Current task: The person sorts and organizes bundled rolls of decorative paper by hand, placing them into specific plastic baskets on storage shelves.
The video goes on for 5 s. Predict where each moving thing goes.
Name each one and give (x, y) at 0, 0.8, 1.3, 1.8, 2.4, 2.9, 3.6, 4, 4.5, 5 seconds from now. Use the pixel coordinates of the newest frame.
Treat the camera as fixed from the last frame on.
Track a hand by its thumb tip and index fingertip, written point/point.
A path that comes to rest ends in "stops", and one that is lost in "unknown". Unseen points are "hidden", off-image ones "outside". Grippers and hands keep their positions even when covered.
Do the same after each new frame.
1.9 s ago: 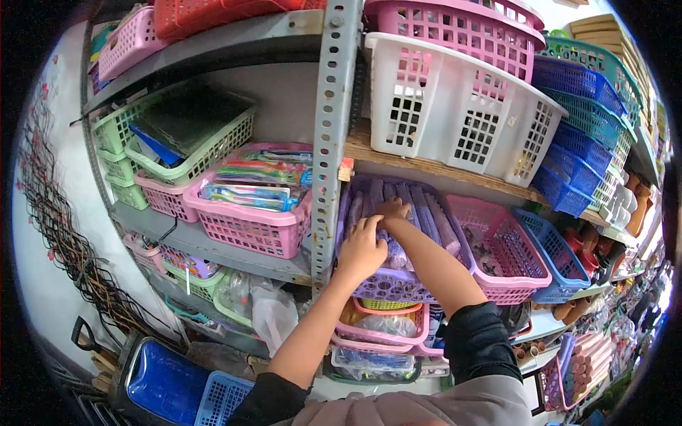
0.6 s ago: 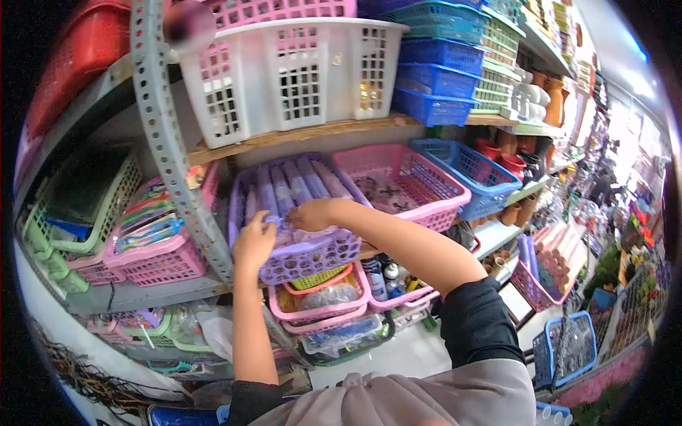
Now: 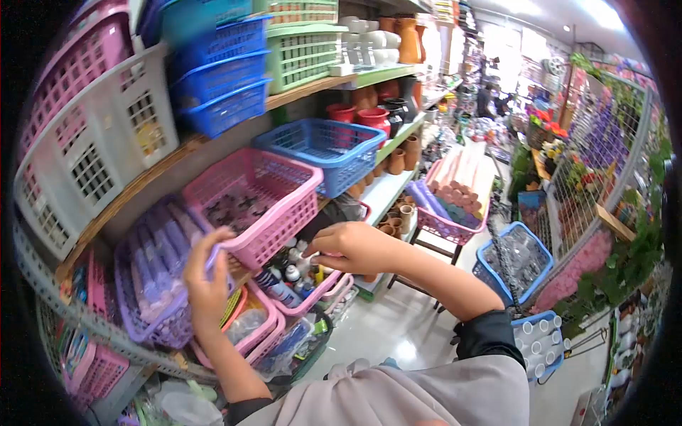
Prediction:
purple wrapped paper bundle: (432, 199) (432, 199) (432, 199) (434, 199) (471, 192) (504, 195) (497, 230) (489, 239) (497, 254) (490, 256)
gray fluffy duster: (504, 266) (504, 266) (504, 266) (504, 266) (504, 266) (504, 266) (499, 254) (532, 262) (464, 263) (460, 269)
left hand: (219, 253)/(224, 234) (430, 232)/(432, 228) (420, 207)/(410, 201) (425, 206)/(418, 200) (424, 192)/(406, 180) (482, 212)/(486, 201) (485, 232)/(488, 241) (482, 243)/(482, 245) (483, 253)/(489, 262) (477, 254)/(481, 263)
right hand: (321, 261)/(313, 254) (473, 247)/(467, 247) (450, 212)/(450, 212) (440, 209)/(440, 199) (465, 206)/(472, 198) (492, 204)/(501, 201) (507, 287)/(514, 284) (510, 284)/(515, 289) (496, 297)/(504, 291) (496, 297)/(503, 292)

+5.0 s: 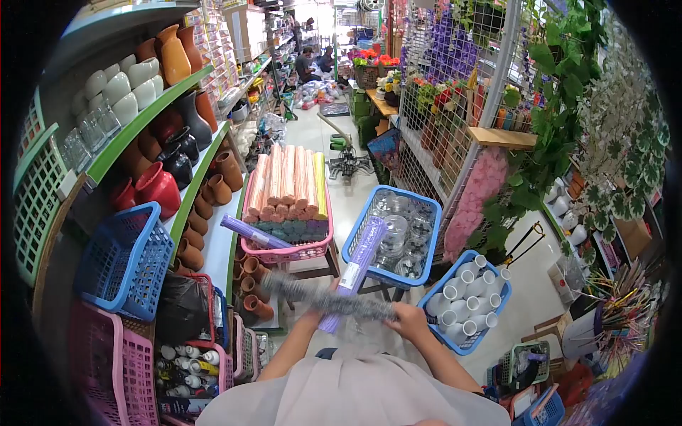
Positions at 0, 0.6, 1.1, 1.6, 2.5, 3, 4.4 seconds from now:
purple wrapped paper bundle: (354, 273) (353, 281) (346, 284) (342, 283) (327, 277) (315, 282) (323, 293)
gray fluffy duster: (328, 300) (347, 291) (384, 247) (374, 245) (331, 304) (318, 325) (359, 255)
left hand: (335, 281)/(348, 282) (336, 292)/(352, 296) (333, 287)/(350, 291) (332, 283)/(346, 288) (312, 285)/(335, 291) (301, 292)/(318, 295) (313, 295)/(330, 297)
right hand: (387, 316)/(394, 304) (395, 313)/(402, 301) (405, 298)/(413, 292) (397, 301)/(406, 295) (387, 314)/(394, 304) (378, 322)/(379, 309) (388, 304)/(395, 297)

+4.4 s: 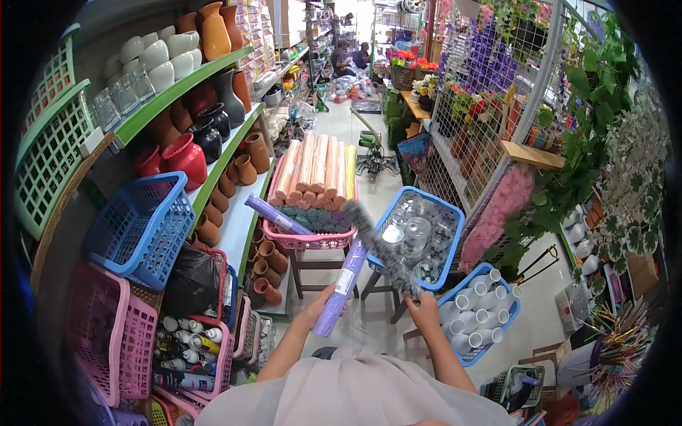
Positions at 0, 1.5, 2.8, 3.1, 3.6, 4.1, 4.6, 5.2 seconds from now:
purple wrapped paper bundle: (342, 284) (326, 289) (223, 300) (160, 309) (101, 373) hidden hidden hidden
gray fluffy duster: (382, 251) (395, 237) (399, 245) stops
left hand: (332, 285)/(347, 290) (319, 297)/(320, 287) (249, 326)/(239, 308) (155, 381)/(135, 360) unknown
right hand: (403, 304)/(411, 298) (416, 272)/(417, 260) (264, 342)/(259, 322) (207, 357)/(200, 337) (146, 414)/(124, 389) unknown

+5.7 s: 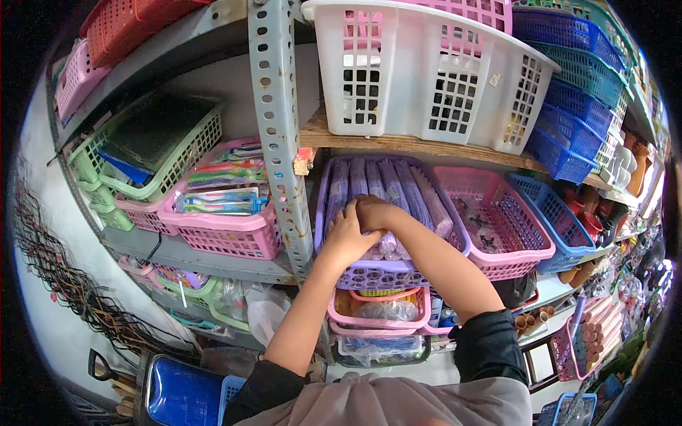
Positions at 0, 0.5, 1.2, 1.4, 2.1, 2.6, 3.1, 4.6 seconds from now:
purple wrapped paper bundle: (576, 318) (576, 318) (576, 318) (576, 318) (576, 318) (578, 324) (574, 318) (583, 373)
left hand: (381, 233)/(351, 199) (378, 231)/(348, 195) (470, 266)/(478, 264) (536, 317)/(543, 318) (576, 340)/(578, 338) (576, 325)/(571, 315) (576, 329)/(572, 317) (581, 372)/(578, 378)
right hand: (359, 232)/(354, 216) (348, 215)/(349, 206) (490, 283)/(496, 279) (538, 329)/(542, 326) (580, 386)/(578, 386) (587, 344)/(587, 344) (572, 332)/(576, 333) (561, 425)/outside

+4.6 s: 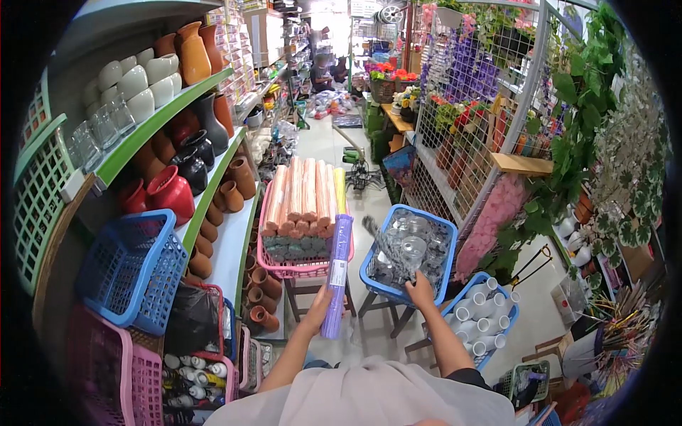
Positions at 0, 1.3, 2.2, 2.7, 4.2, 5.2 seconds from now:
purple wrapped paper bundle: (338, 276) (336, 302) (335, 306) (338, 306) (336, 302) (356, 301)
gray fluffy duster: (390, 252) (371, 285) (370, 288) (374, 289) (376, 296) (377, 317)
left hand: (332, 289)/(339, 287) (321, 307)/(341, 309) (320, 309)/(341, 313) (323, 309)/(344, 315) (323, 302)/(343, 310) (341, 305)/(357, 309)
right hand: (406, 284)/(414, 276) (398, 328)/(407, 317) (398, 331)/(406, 318) (398, 335)/(406, 321) (409, 326)/(414, 319) (416, 330)/(420, 325)

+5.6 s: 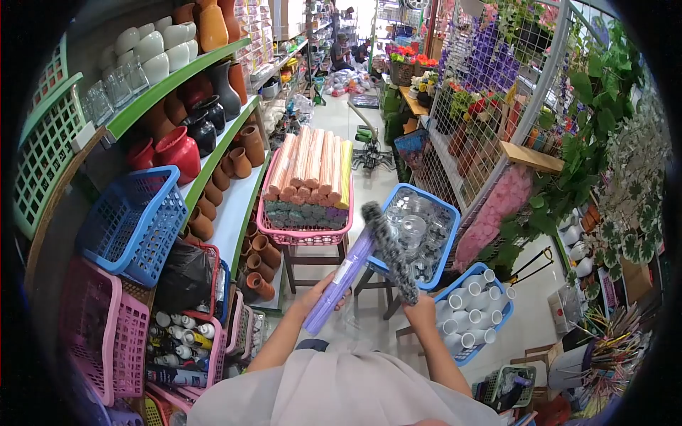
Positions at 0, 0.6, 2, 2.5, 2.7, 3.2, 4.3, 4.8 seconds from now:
purple wrapped paper bundle: (340, 279) (325, 284) (304, 294) (282, 317) (264, 333) (197, 406) hidden hidden
gray fluffy duster: (391, 255) (369, 268) (395, 243) (395, 243) (395, 243) (395, 243) hidden hidden
left hand: (330, 272)/(348, 281) (317, 288)/(327, 292) (294, 300)/(310, 301) (270, 316)/(291, 324) (242, 329)/(270, 336) (202, 425)/(196, 396) unknown
right hand: (404, 302)/(409, 301) (400, 298)/(403, 291) (340, 249)/(333, 232) (315, 262)/(309, 257) (297, 275)/(292, 269) (206, 386)/(190, 371) unknown

